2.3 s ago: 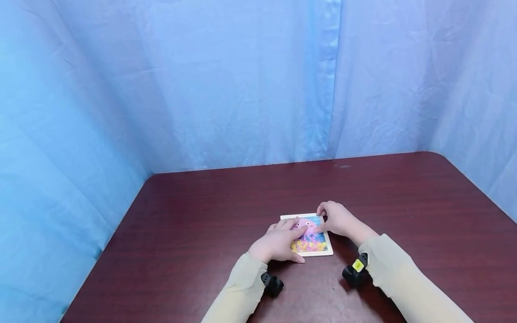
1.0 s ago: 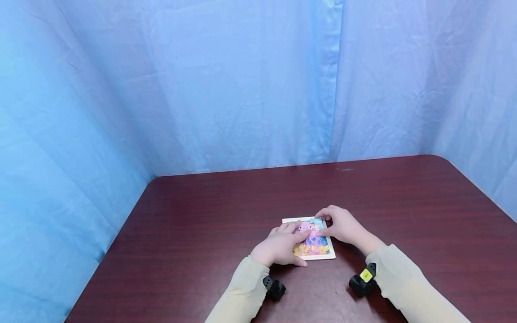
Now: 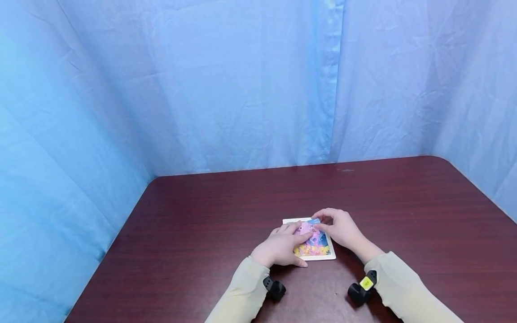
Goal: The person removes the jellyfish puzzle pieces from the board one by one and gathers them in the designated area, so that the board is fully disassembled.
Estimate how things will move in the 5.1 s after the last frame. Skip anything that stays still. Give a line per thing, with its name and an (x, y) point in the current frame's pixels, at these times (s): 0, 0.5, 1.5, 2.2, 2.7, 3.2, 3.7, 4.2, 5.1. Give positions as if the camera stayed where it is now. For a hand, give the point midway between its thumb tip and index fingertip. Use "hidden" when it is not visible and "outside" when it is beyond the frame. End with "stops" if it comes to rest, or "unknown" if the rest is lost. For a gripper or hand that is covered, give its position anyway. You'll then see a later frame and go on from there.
blue and pink corner puzzle piece: (315, 224) (318, 222) (339, 224) (366, 225) (384, 222) stops
right hand: (318, 222) (320, 219) (340, 221) (365, 222) (381, 219) (388, 220) (389, 222) (389, 222) (379, 223)

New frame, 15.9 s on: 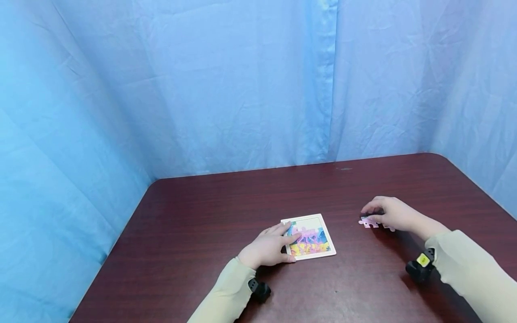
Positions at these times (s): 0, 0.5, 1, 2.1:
right hand: (366, 216) (362, 216) (339, 222) (301, 226)

